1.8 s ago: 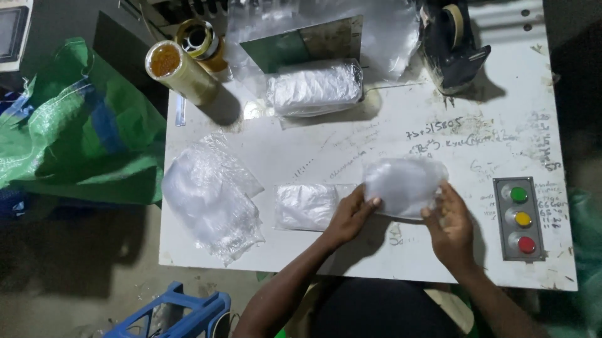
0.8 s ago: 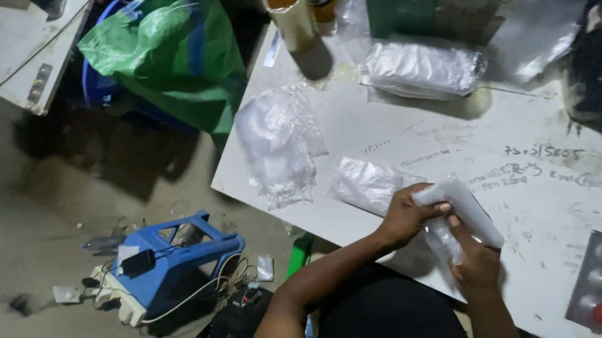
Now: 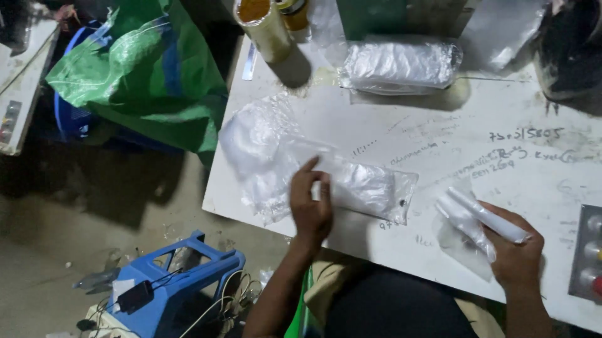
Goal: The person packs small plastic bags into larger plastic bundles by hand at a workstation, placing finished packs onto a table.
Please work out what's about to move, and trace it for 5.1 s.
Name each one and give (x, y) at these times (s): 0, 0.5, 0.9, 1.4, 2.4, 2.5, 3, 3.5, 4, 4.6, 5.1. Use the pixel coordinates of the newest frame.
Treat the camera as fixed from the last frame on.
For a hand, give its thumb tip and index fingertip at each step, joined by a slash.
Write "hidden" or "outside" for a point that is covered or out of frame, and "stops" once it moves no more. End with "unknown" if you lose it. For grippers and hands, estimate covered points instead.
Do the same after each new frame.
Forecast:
folded bundle of small plastic bags: (475, 221) (513, 231) (499, 228) (487, 228) (501, 189) (483, 184) (479, 171) (360, 186) (379, 176) (393, 171) (381, 175)
wrapped pack of plastic bags: (367, 189) (367, 189) (367, 189) (367, 189) (367, 189) (367, 189) (367, 189) (367, 189) hidden hidden (378, 194)
clear plastic wrapper bag: (310, 167) (473, 193) (479, 187) (469, 171) (491, 177) (470, 166) (477, 183) hidden hidden hidden hidden
left hand: (327, 177)/(328, 178) (444, 176)/(456, 196) (450, 166)/(448, 172) (432, 188)/(426, 182) (460, 187)/(460, 185) (475, 190)/(477, 186) (480, 227)/(486, 226) (378, 200)/(389, 175) (372, 164)/(378, 146) (372, 163)/(363, 140) (359, 163)/(345, 140)
right hand: (483, 222)/(491, 205) (525, 251)/(524, 223) (520, 264)/(502, 220) (451, 206)/(458, 177) (494, 197)/(500, 186) (488, 198)/(492, 188) (470, 219)/(461, 214) (388, 183)/(375, 186) (402, 168)/(396, 141) (401, 171)/(430, 144) (369, 188)/(387, 173)

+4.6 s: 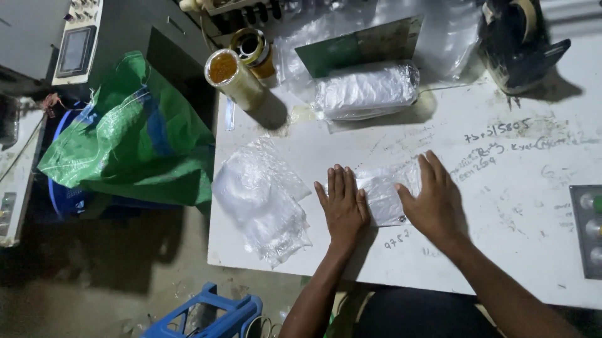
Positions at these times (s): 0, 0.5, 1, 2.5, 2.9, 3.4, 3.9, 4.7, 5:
folded bundle of small plastic bags: (384, 192) (373, 199) (364, 92) (355, 93) (360, 95) stops
wrapped pack of plastic bags: hidden (378, 215) (373, 109) hidden hidden hidden hidden hidden hidden
folded bundle of small plastic bags: hidden hidden hidden hidden hidden hidden (310, 39) (304, 38) (278, 51)
folded bundle of small plastic bags: hidden hidden hidden hidden hidden hidden (444, 41) (440, 38) (461, 51)
left hand: (363, 189)/(349, 168) (350, 191)/(333, 172) (349, 103)/(326, 94) (381, 166)/(376, 168) (384, 182)/(381, 191) (348, 169)/(349, 165) (252, 88)/(282, 108) (304, 39)/(308, 45) (296, 61)/(279, 68)
right hand: (392, 191)/(412, 161) (365, 215)/(379, 196) (376, 107)/(405, 81) (377, 105)/(377, 90) (452, 134)/(447, 129) (451, 133)/(453, 123) (501, 66)/(482, 85) (440, 31)/(449, 34) (469, 52)/(482, 34)

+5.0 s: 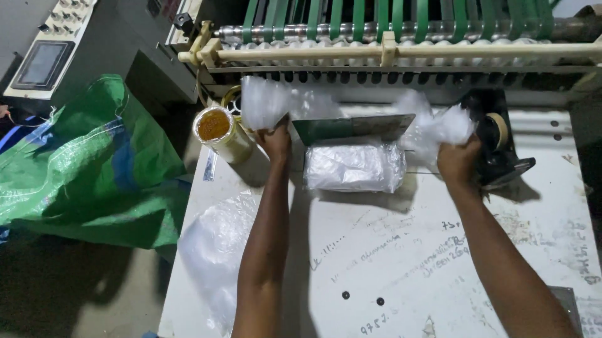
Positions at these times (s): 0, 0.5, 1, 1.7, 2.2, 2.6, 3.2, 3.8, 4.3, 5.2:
folded bundle of small plastic bags: (273, 101) (306, 229) (384, 294) (383, 295) (375, 280) (377, 281) (392, 287) (435, 285) (410, 302) (372, 310)
clear plastic wrapper bag: hidden hidden hidden hidden hidden hidden hidden (286, 266) (390, 283) (381, 259)
folded bundle of small plastic bags: (437, 127) (442, 188) (451, 207) stops
left hand: (289, 112)/(270, 115) (315, 243)/(296, 209) (340, 280)/(346, 297) (365, 308)/(371, 295) (362, 278)/(346, 261) (371, 292)/(359, 277) (302, 278)/(291, 258) (292, 281)/(299, 269) (351, 284)/(359, 278) (349, 285)/(345, 285)
right hand: (446, 131)/(457, 118) (426, 261)/(423, 205) (414, 278)/(410, 282) (398, 310)/(389, 294) (374, 318)/(370, 285) (380, 291)/(382, 283) (398, 297)/(402, 278) (443, 306)/(450, 282) (416, 326)/(413, 296) (387, 321)/(382, 295)

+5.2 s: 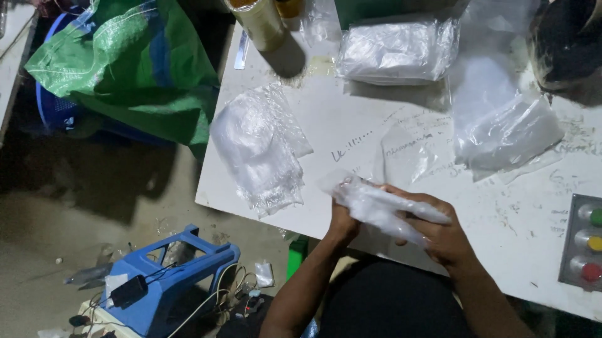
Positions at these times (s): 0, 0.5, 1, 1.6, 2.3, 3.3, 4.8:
folded bundle of small plastic bags: (388, 208) (419, 194) (405, 161) (377, 174) (385, 163) (406, 239) (398, 174)
clear plastic wrapper bag: (406, 164) (429, 176) (404, 154) (384, 178) hidden hidden hidden
left hand: (369, 189)/(364, 189) (395, 183)/(404, 169) (429, 188)/(432, 184) (406, 212)/(413, 199) (402, 195)/(404, 192) (404, 216)/(394, 209) (411, 190)/(412, 188)
right hand: (402, 218)/(400, 196) (410, 210)/(411, 191) (430, 180)/(428, 177) (420, 181)/(407, 185) (467, 199)/(460, 181) (413, 215)/(418, 211) (591, 113)/(587, 110)

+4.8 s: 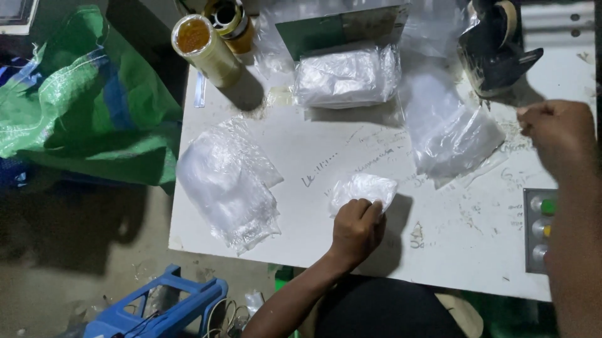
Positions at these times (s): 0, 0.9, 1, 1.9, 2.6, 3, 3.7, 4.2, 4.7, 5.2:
folded bundle of small plastic bags: (365, 192) (318, 162) (308, 158) stops
folded bundle of small plastic bags: (450, 130) (450, 130) (437, 129) (431, 177) (409, 194) (401, 194) (395, 211) (429, 219) (440, 225) (446, 219)
clear plastic wrapper bag: hidden hidden hidden hidden hidden hidden (237, 185) (276, 186) (443, 198) (419, 195)
left hand: (379, 208)/(379, 206) (305, 167)/(288, 148) (311, 171)/(299, 154) (416, 199)/(410, 181) (387, 196)/(378, 173) (400, 211)/(383, 204) (264, 201)/(258, 196) (293, 207)/(296, 205) (372, 199)/(393, 208) (377, 204)/(370, 212)
right hand: (520, 119)/(517, 116) (476, 120)/(470, 112) (457, 108)/(472, 96) (434, 188)/(435, 179) (402, 239)/(425, 195) (403, 208)/(407, 195) (402, 218)/(411, 201) (438, 223)/(440, 208) (459, 245)/(451, 217) (454, 232)/(456, 216)

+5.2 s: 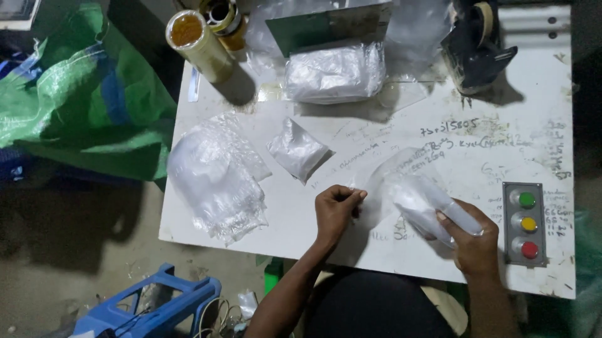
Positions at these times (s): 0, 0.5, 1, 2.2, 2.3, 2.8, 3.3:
folded bundle of small plastic bags: (431, 207) (390, 206) (414, 189) (365, 174) (374, 181) (371, 143) (334, 66)
clear plastic wrapper bag: (404, 183) (391, 221) (413, 167) (372, 177) hidden hidden hidden
left hand: (364, 191)/(357, 199) (375, 207)/(363, 204) (381, 195)/(393, 184) (393, 207)/(403, 188) (385, 191)/(393, 167) (355, 146)/(337, 122) (333, 79)/(328, 50)
right hand: (438, 219)/(441, 204) (399, 220)/(405, 202) (408, 199)/(401, 188) (406, 191)/(397, 194) (402, 183)/(391, 187) (389, 150)/(390, 147) (333, 84)/(330, 60)

